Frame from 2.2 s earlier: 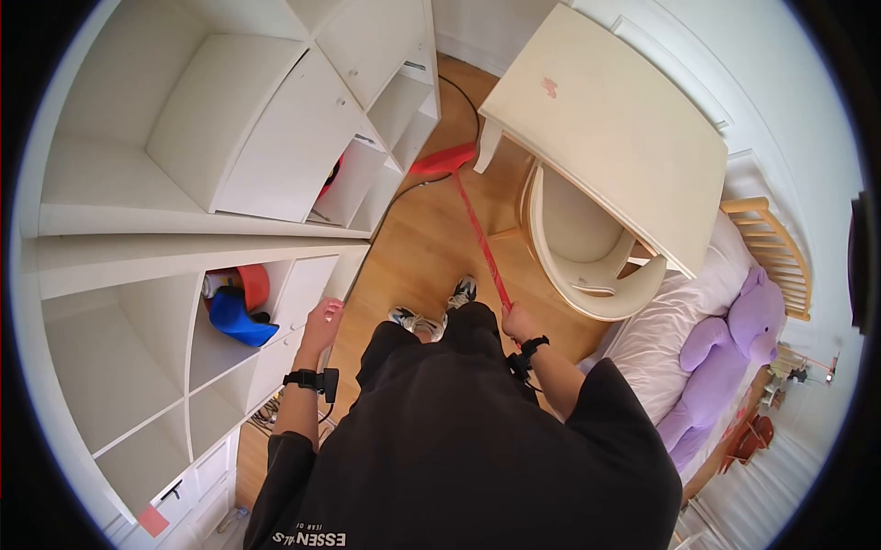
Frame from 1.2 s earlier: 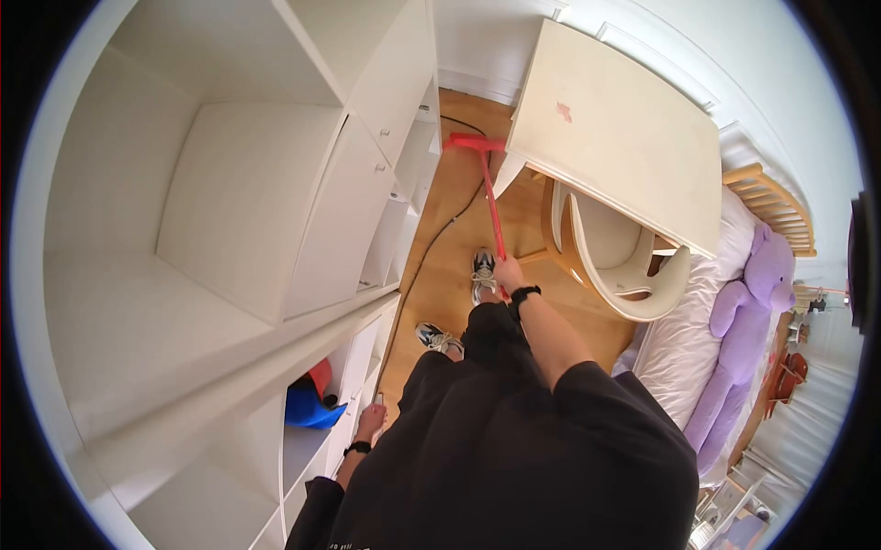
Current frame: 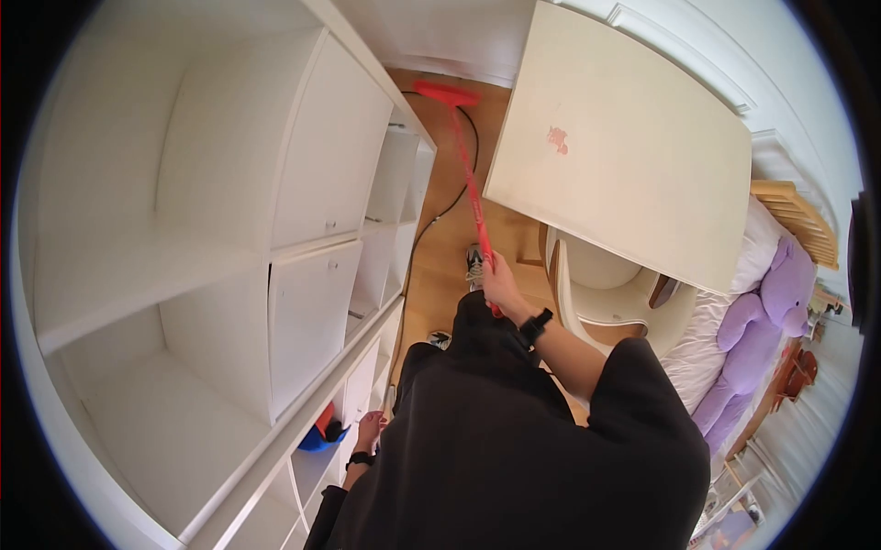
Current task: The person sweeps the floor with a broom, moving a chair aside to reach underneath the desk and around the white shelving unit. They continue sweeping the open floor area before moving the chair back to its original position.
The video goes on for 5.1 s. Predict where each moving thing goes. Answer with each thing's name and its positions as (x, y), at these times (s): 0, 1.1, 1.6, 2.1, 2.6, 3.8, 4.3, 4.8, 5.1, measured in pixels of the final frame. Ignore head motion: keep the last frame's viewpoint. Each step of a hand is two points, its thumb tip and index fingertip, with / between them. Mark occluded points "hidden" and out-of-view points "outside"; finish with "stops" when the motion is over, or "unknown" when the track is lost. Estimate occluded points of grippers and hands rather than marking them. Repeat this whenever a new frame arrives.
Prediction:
red broom: (468, 172) (471, 368) (470, 315) (483, 338) (460, 295) (502, 328) (455, 291) (508, 332) (511, 367)
left hand: (381, 413)/(383, 413) (395, 458)/(397, 456) (397, 462)/(399, 462) (399, 446)/(402, 447) (397, 444)/(399, 444) (407, 444)/(408, 444) (405, 444)/(408, 443) (404, 442)/(406, 442) (396, 435)/(399, 434)
right hand: (486, 264)/(487, 255) (503, 424)/(504, 408) (497, 367)/(497, 355) (533, 396)/(532, 383) (510, 339)/(505, 327) (554, 388)/(550, 371) (497, 324)/(492, 311) (558, 402)/(558, 387) (556, 443)/(559, 430)

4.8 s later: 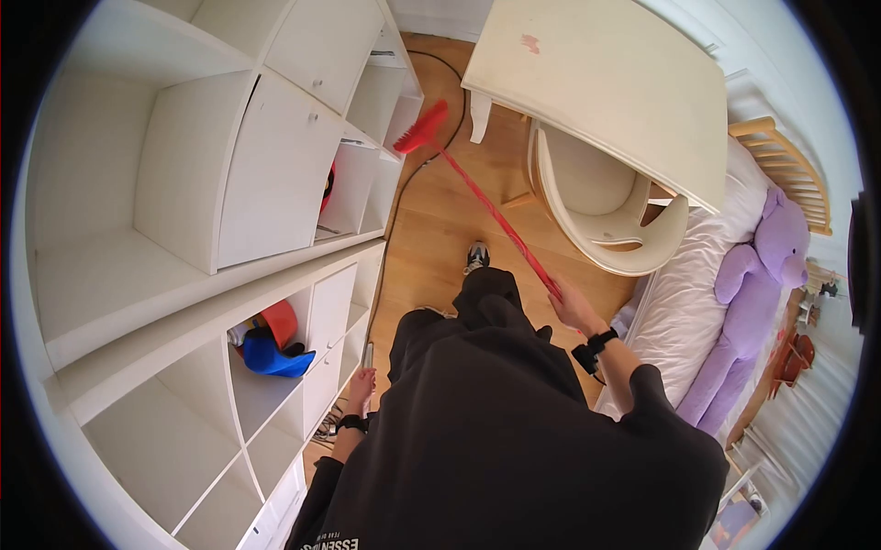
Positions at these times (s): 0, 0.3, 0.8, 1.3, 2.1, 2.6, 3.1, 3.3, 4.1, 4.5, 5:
red broom: (490, 209) (496, 259) (484, 301) (424, 331) (453, 292) (415, 337) (473, 371) (500, 356) (460, 232) (475, 261) (547, 221)
cream chair with curved backrest: (597, 195) (597, 195) (597, 195) (597, 195) (592, 195) (588, 261) (589, 341) (587, 349) (582, 334) stops
left hand: (372, 370)/(375, 370) (364, 365)/(367, 364) (349, 397)/(352, 396) (397, 371)/(408, 373) (387, 378)/(393, 375) (369, 399)/(373, 395) (421, 417)/(422, 416) (453, 397)/(452, 399) (422, 316)/(423, 302) (401, 359)/(404, 340) (496, 299)/(499, 293)
right hand: (553, 297)/(551, 279) (555, 360)/(557, 344) (501, 367)/(509, 354) (407, 370)/(405, 368) (610, 269)/(607, 259) (604, 372)/(600, 362) (601, 444)/(602, 436) (598, 452)/(600, 444) (461, 308)/(463, 305) (437, 302)/(441, 301) (533, 265)/(528, 272)

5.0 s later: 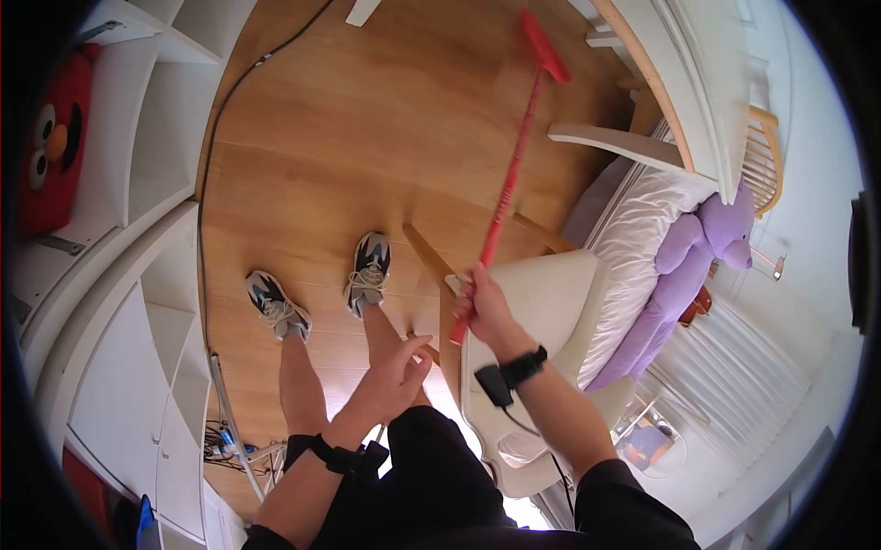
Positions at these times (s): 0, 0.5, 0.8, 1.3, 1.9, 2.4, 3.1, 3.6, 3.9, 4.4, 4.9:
red broom: (512, 176) (517, 126) (590, 122) (520, 151) (507, 100) (500, 221) (490, 228) (487, 118) (539, 102) (477, 154) (542, 163)
left hand: (428, 366)/(426, 342) (291, 368)/(296, 365) (295, 394)/(300, 391) (301, 387)/(306, 384) (295, 397)/(301, 393) (316, 393)/(321, 389) (299, 412)/(303, 408) (287, 420)/(290, 415) (287, 405)/(290, 399) (292, 349)/(287, 347) (267, 353)/(267, 354)
right hand: (480, 263)/(469, 277) (466, 156)/(451, 166) (565, 137)/(565, 147) (489, 232)/(484, 247) (513, 225)/(509, 246) (525, 406)/(522, 412) (546, 426)/(543, 431) (481, 239)/(479, 253) (543, 230)/(532, 247) (493, 300)/(491, 308) (582, 338)/(572, 343)

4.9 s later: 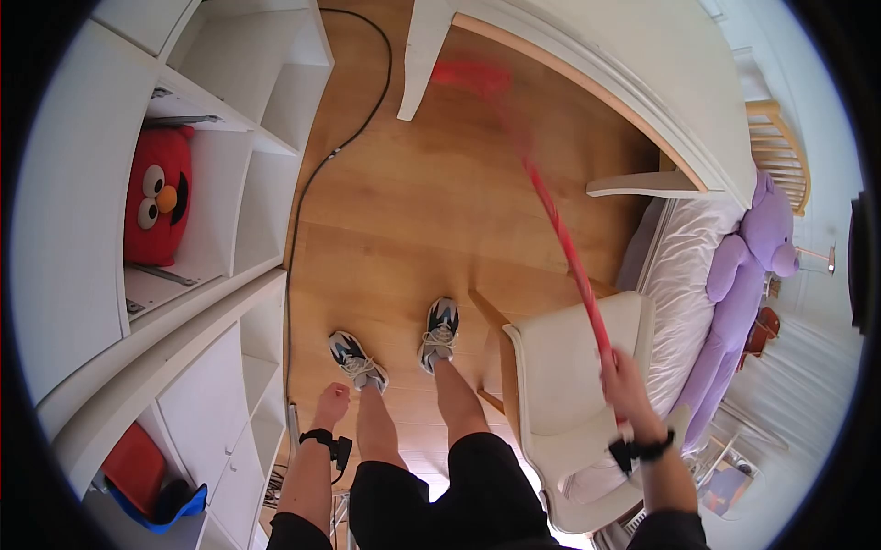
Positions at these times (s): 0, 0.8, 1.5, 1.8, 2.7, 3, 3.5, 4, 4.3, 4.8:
red broom: (553, 217) (574, 215) (504, 137) (530, 205) (518, 126) (569, 179) (478, 72) (540, 153) (548, 297) (404, 402)
left hand: (346, 391)/(346, 392) (355, 386)/(354, 388) (364, 387)/(365, 389) (343, 389)/(344, 390) (360, 367)/(361, 370) (353, 386)/(352, 388) (333, 391)/(333, 392) (355, 395)/(355, 399) (323, 429)/(325, 430) (288, 498)/(291, 499)
right hand: (606, 355)/(601, 362) (618, 369)/(614, 362) (554, 202)/(550, 212) (613, 362)/(614, 362) (619, 245)/(620, 249) (692, 316)/(699, 315) (577, 154)/(583, 153) (604, 291)/(605, 306) (558, 441)/(564, 441) (484, 485)/(493, 479)

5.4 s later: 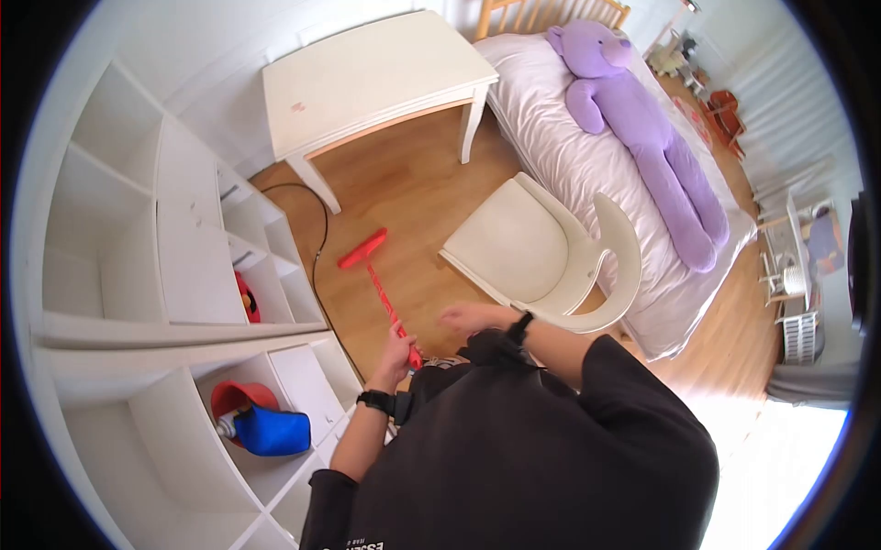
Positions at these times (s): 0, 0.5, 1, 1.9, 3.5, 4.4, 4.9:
red broom: (383, 300) (441, 290) (454, 280) (392, 288) (318, 328) (293, 375) (365, 395)
cream chair with curved backrest: (534, 254) (531, 255) (516, 243) (429, 180) (399, 155) stops
left hand: (414, 334)/(405, 323) (469, 336)/(468, 340) (463, 319)/(467, 330) (386, 325)/(397, 333) (447, 444)/(448, 445) (464, 381)/(466, 380) (570, 286)/(570, 280)
right hand: (445, 320)/(443, 321) (626, 284)/(626, 283) (600, 279)/(598, 272) (465, 219)/(466, 217) (258, 328)/(276, 316) (248, 395)/(259, 385) (345, 421)/(346, 405)

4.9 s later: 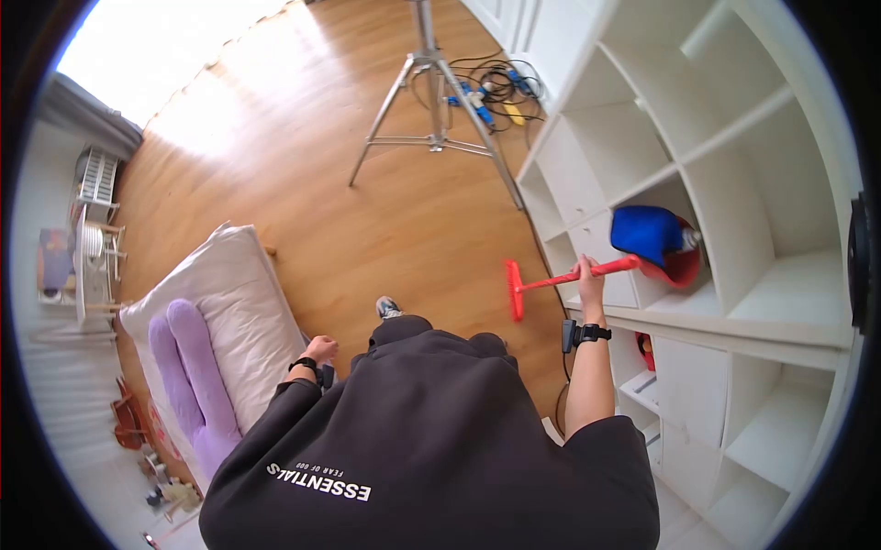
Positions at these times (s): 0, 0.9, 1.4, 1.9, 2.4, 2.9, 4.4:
red broom: (562, 279) (258, 192) (292, 110) (490, 209) (613, 366) (624, 417) (551, 507)
left hand: (336, 342)/(336, 348) (283, 257)/(287, 259) (275, 248)/(278, 250) (285, 234)/(285, 237) (452, 196)/(452, 198) (488, 197)/(485, 198) (601, 357)/(598, 352)
right hand: (585, 255)/(581, 271) (273, 194)/(281, 194) (306, 86)/(304, 107) (543, 199)/(517, 213) (651, 388)/(630, 382) (645, 472)/(636, 460) (546, 501)/(534, 499)

